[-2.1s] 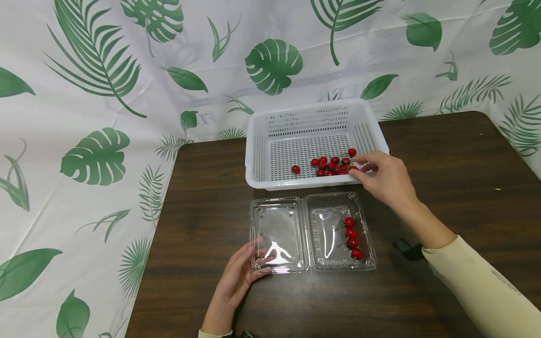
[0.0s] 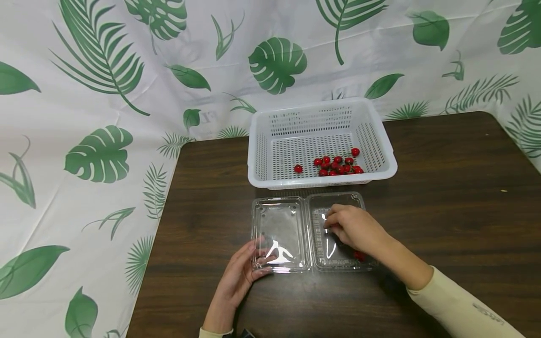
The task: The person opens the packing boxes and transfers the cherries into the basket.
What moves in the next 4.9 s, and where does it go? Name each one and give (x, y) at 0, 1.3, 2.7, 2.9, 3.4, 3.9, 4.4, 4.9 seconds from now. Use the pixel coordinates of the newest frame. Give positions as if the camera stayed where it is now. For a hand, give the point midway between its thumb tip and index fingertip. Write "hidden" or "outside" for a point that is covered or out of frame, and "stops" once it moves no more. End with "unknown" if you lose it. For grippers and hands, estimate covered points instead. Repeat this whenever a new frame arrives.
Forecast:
right hand: (329, 229) (338, 183) (338, 206) (336, 230) (340, 245) (341, 244) (340, 246) (335, 240)

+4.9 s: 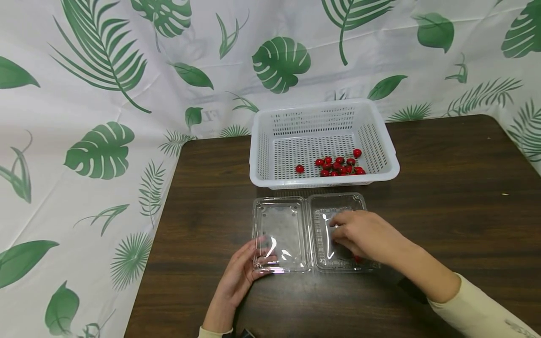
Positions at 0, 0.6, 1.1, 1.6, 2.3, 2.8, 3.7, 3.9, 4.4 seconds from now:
red cherry: hidden (328, 196) (340, 167) hidden hidden hidden hidden hidden hidden
pair of red cherries: (358, 257) (358, 257) (358, 257) (358, 257) (358, 257) hidden hidden hidden (342, 230)
right hand: (336, 240) (340, 193) (352, 162) (355, 167) (343, 223) (349, 254) (348, 254) (345, 255) (333, 238)

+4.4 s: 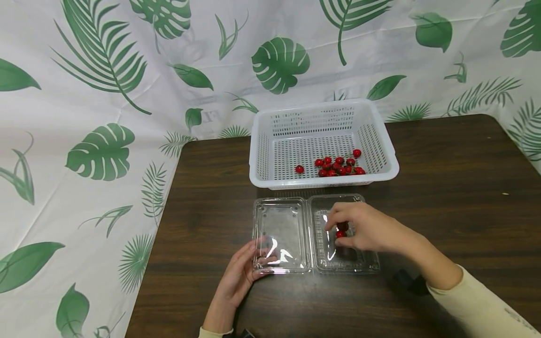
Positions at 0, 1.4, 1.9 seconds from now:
pair of red cherries: (341, 230) (352, 169) hidden
right hand: (333, 238) (353, 168) (364, 172)

